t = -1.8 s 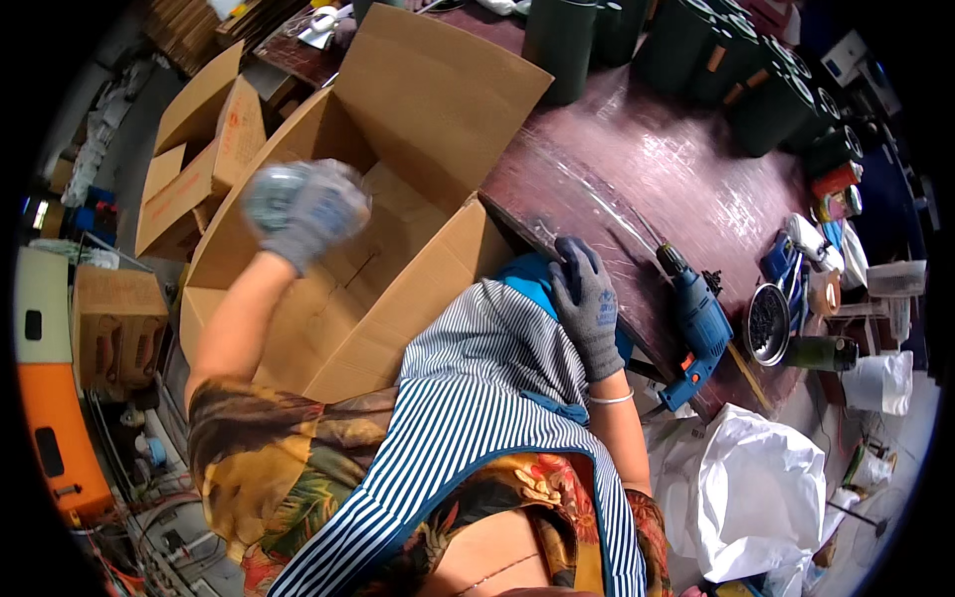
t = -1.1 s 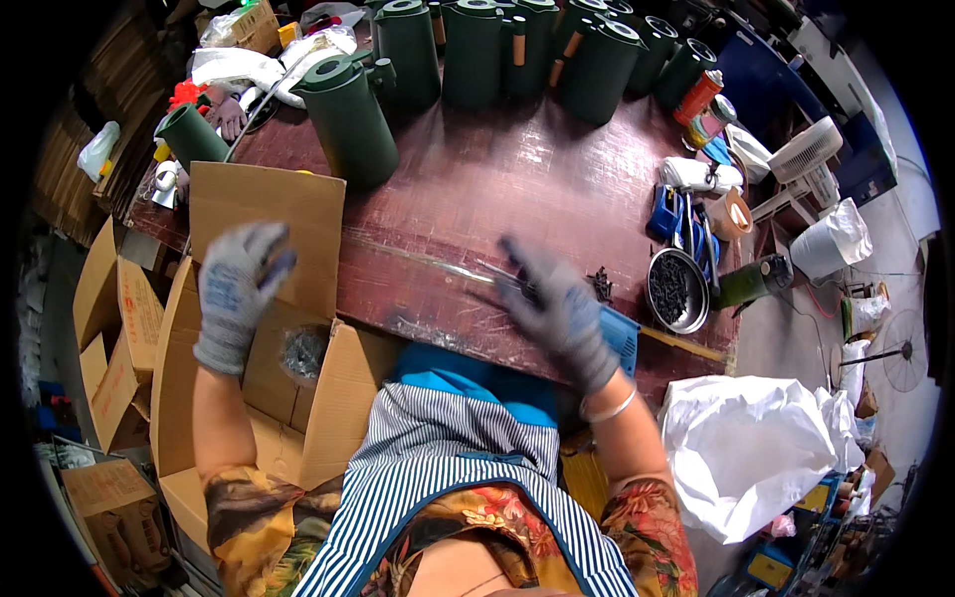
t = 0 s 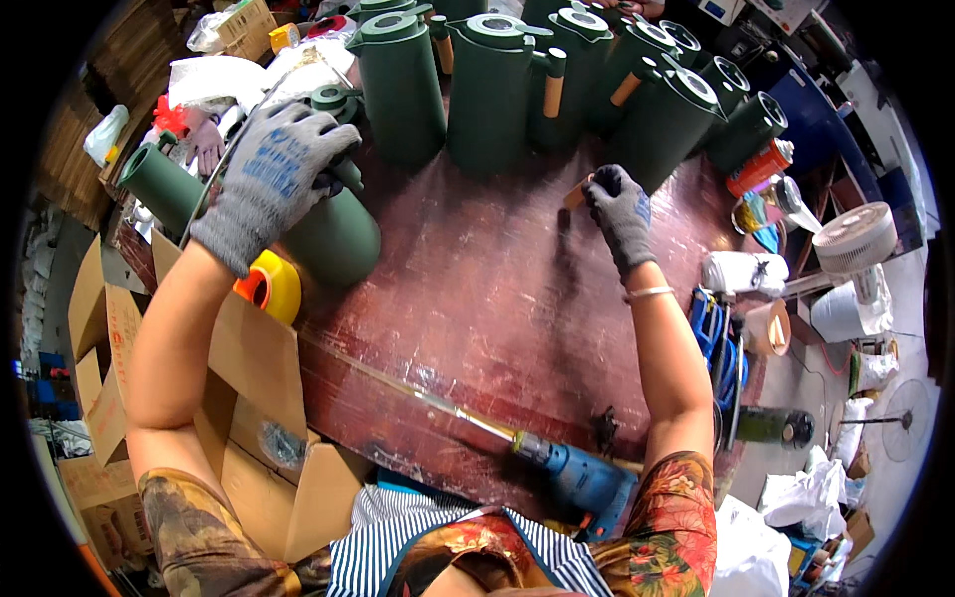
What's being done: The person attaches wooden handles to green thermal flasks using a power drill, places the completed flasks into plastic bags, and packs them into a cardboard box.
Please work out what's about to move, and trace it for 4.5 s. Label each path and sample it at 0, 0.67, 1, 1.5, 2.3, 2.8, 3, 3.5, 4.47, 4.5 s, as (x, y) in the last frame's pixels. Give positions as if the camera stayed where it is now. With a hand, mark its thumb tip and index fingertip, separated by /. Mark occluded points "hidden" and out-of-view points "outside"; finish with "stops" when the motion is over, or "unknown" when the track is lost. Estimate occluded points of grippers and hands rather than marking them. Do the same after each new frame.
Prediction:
green thermal flask: (322, 221) (421, 560) (443, 586) (452, 534) (445, 517) stops
wooden handle: (577, 196) (502, 563) (464, 576) (449, 508) (449, 489) (448, 476) stops
left hand: (322, 181)/(347, 139) (379, 573)/(377, 546) (415, 583)/(427, 565) (399, 516)/(411, 493) (613, 388)/(600, 364) (579, 359)/(587, 350) (471, 359)/(484, 348) (425, 335)/(430, 313) (444, 417)/(453, 410) (446, 417)/(454, 411)
right hand: (589, 182)/(595, 178) (497, 594)/outside outside (502, 555)/(545, 516) (556, 534)/(614, 514) (561, 537)/(624, 513) (564, 545)/(614, 514) (568, 542)/(616, 514) (572, 549)/(611, 520) (572, 549)/(611, 520)

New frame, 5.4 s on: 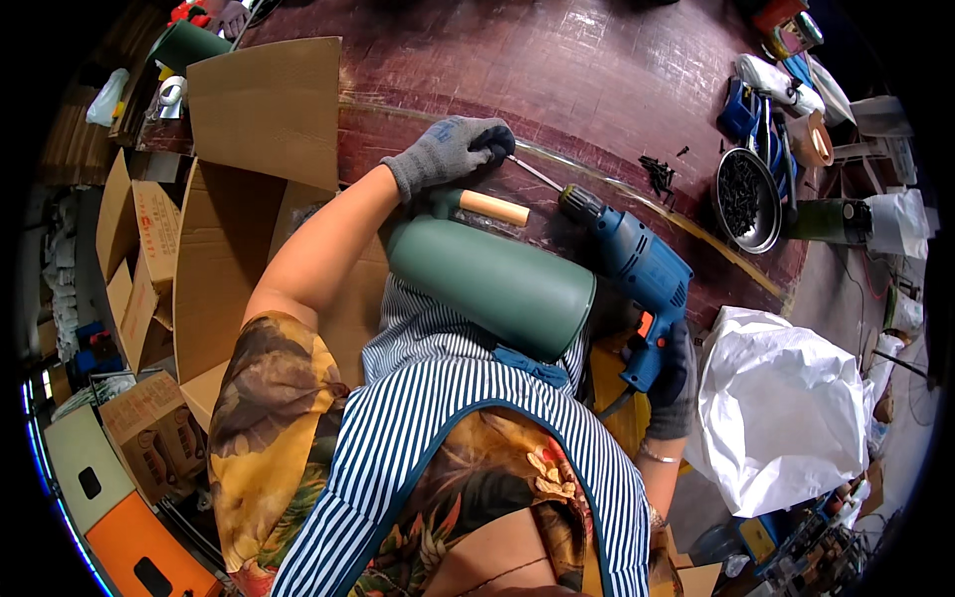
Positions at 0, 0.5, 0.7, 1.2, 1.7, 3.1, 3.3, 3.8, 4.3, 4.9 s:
green thermal flask: (489, 281) (468, 275) (468, 278) (475, 287) (475, 284) (455, 126) (449, 119) stops
wooden handle: (494, 207) (466, 199) (464, 200) (483, 211) (477, 211) hidden (549, 135) stops
blue power drill: (646, 266) (658, 296) (653, 295) (637, 275) (633, 263) (640, 220) stops
black screw: (507, 154) (518, 205) (508, 214) hidden hidden hidden hidden hidden hidden hidden
clear plastic bag: hidden hidden hidden hidden hidden hidden (779, 417) (760, 454) (606, 440) (509, 471)
left hand: (493, 155)/(506, 143) (448, 210)/(467, 182) (446, 209)/(468, 174) (460, 218)/(482, 195) (454, 218)/(475, 196) (558, 195)/(629, 184) (607, 348)/(669, 352) (700, 497)/(791, 405) (591, 270)/(638, 250) (422, 406)/(530, 283)
right hand: (683, 325)/(659, 313) (699, 345)/(669, 340) (699, 341)/(668, 337) (692, 313)/(651, 318) (686, 310)/(645, 317) (770, 390)/(780, 374) (798, 423)/(809, 412) (804, 434)/(816, 423) (513, 446)/(511, 410) (647, 383)/(677, 320)

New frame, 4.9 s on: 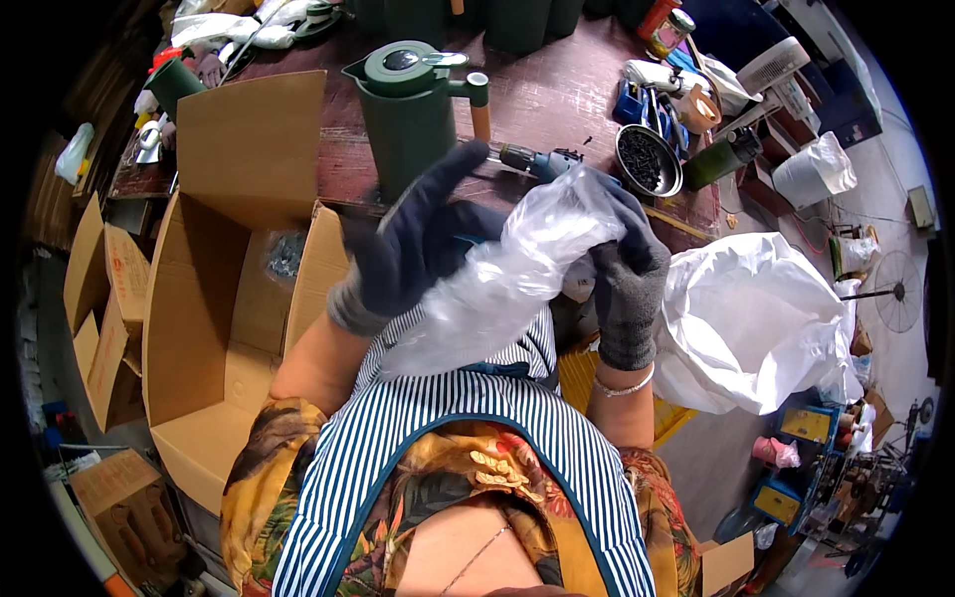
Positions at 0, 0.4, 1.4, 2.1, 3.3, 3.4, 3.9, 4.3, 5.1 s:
green thermal flask: (409, 119) (409, 119) (448, 149) (330, 278) (262, 257) (253, 246) stops
wooden handle: (480, 121) (480, 121) (481, 182) (339, 222) hidden hidden hidden hidden hidden
clear plastic bag: (500, 276) (491, 247) (438, 153) (319, 281) (253, 262) (248, 249) stops
long metal hook rod: (251, 40) (251, 40) (251, 40) (251, 40) (251, 40) (251, 40) (251, 40) (251, 40) outside
left hand: (423, 218)/(483, 150) (385, 229)/(405, 220) (323, 69)/(299, 36) (283, 257)/(277, 207) (295, 249)/(296, 226) (270, 247)/(253, 221) (312, 309)/(316, 316) (162, 187)/(153, 182) (143, 96)/(144, 84)
right hand: (590, 237)/(593, 186) (604, 201)/(587, 154) (479, 220)/(487, 204) (426, 222)/(412, 206) (441, 198)/(436, 178) (441, 198)/(434, 176) (437, 197)/(431, 177) (434, 204)/(428, 184) (435, 205)/(430, 184)

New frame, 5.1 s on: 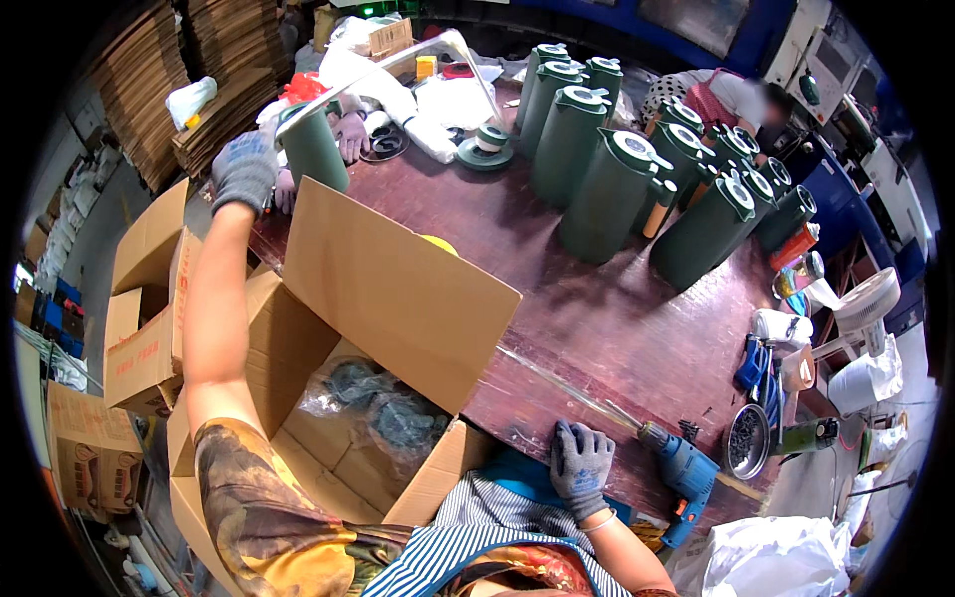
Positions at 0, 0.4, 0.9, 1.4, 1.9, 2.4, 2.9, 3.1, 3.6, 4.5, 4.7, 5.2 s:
long metal hook rod: (373, 69) (473, 68) (503, 150) (502, 248) (498, 248) (558, 118) (558, 152) (554, 153) (555, 169) (477, 132) (433, 119) (456, 156)
green thermal flask: (567, 146) (567, 146) (567, 146) (608, 247) (628, 314) (625, 325) stops
green thermal flask: (612, 197) (612, 197) (612, 197) (679, 305) (712, 345) (706, 360) stops
green thermal flask: (548, 107) (548, 107) (548, 107) (564, 185) (599, 244) (541, 298) stops
green thermal flask: (540, 72) (540, 72) (540, 72) (589, 116) (642, 173) (614, 160) (614, 160) (614, 160) (649, 195) (611, 217) stops
green thermal flask: (601, 82) (601, 82) (601, 82) (663, 180) (711, 259) (660, 227) (660, 227) (660, 227) (687, 246) (685, 269) stops
green thermal flask: (671, 167) (671, 167) (671, 167) (671, 167) (754, 272) (732, 251) (732, 251) (732, 251) (758, 279) (759, 308) stops
green thermal flask: (701, 233) (701, 233) (701, 233) (701, 233) (791, 336) (779, 312) stops
green thermal flask: hidden hidden hidden hidden hidden (709, 158) (709, 158) (709, 158) (718, 195) (675, 197) stops
left hand: (268, 142)/(274, 123) (432, 120)/(419, 112) (459, 195)/(447, 194) (432, 353)/(426, 303) (386, 362)/(391, 308) (508, 147)/(499, 140) (558, 176)/(541, 165) (543, 172)/(545, 161) (483, 185)/(518, 166) (411, 176)/(417, 157) (396, 156)/(394, 148) (623, 207)/(646, 155)

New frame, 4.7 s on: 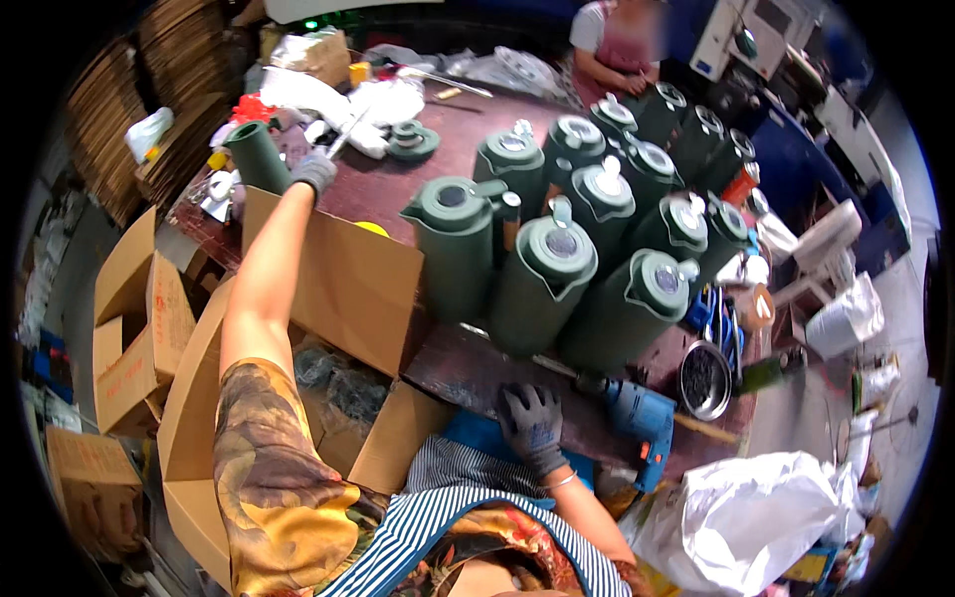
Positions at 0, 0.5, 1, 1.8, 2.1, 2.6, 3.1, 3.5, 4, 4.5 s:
blue power drill: (642, 413) (642, 413) (642, 413) (622, 447) (626, 450) (623, 443) stops
long metal hook rod: (355, 122) (370, 151) (370, 151) (370, 151) hidden hidden hidden hidden hidden hidden
green thermal flask: (540, 284) (540, 284) (500, 348) (509, 467) stops
left hand: (325, 161)/(324, 154) (488, 158)/(495, 110) (498, 418)/(439, 290) (534, 416)/(546, 367) (648, 346)/(653, 322) (511, 366)/(522, 358) (502, 367)/(513, 365) (506, 364)/(517, 359) (511, 365)/(518, 355) (509, 361)/(523, 344)
right hand: (502, 411)/(503, 389) (503, 408)/(504, 386) (656, 474)/(682, 458) (608, 497)/(656, 471) (608, 498)/(657, 470) (613, 499)/(651, 465) (612, 501)/(651, 468) (613, 502)/(653, 469) (643, 481)/(646, 466) (651, 474)/(645, 465)

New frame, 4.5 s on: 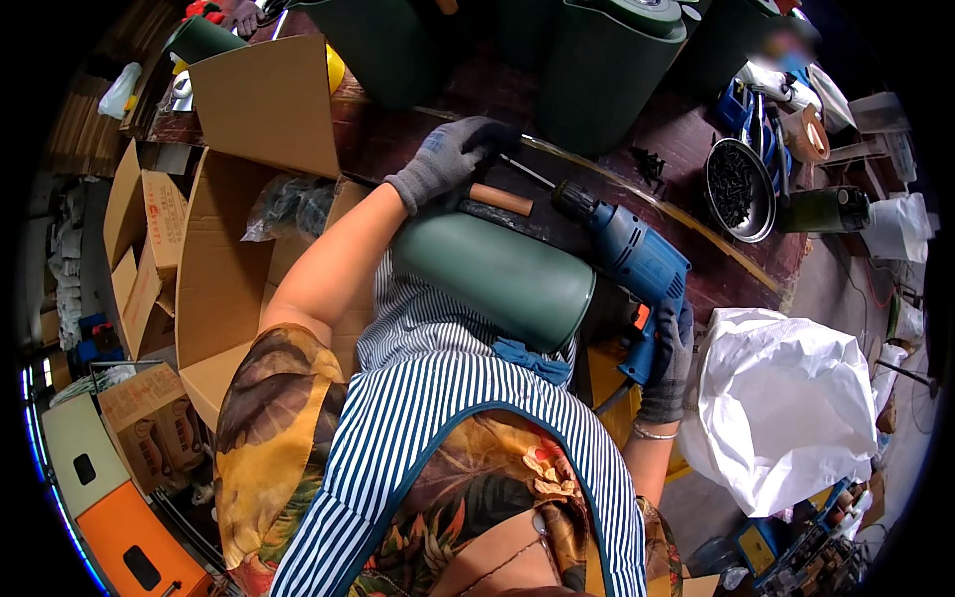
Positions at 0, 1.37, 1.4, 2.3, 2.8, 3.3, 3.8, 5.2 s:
blue power drill: (642, 255) (654, 291) (654, 290) (627, 258) (619, 243) (659, 272) (702, 276) (702, 276)
green thermal flask: (494, 276) (465, 274) (463, 274) (467, 272) (462, 269) (468, 264) (485, 291) (499, 303)
black screw: (498, 154) (515, 224) (511, 224) hidden hidden hidden hidden hidden
left hand: (483, 143)/(501, 123) (449, 209)/(473, 175) (448, 211)/(473, 177) (452, 210)/(469, 189) (445, 212)/(462, 191) (446, 227)/(457, 181) (460, 275)/(505, 257) (609, 197)/(653, 190)
right hand: (670, 307)/(666, 295) (694, 344)/(679, 339) (695, 343)/(679, 338) (682, 300)/(647, 304) (672, 300)/(643, 301) (683, 330)/(662, 312) (676, 282)/(712, 270) (564, 422)/(599, 412)

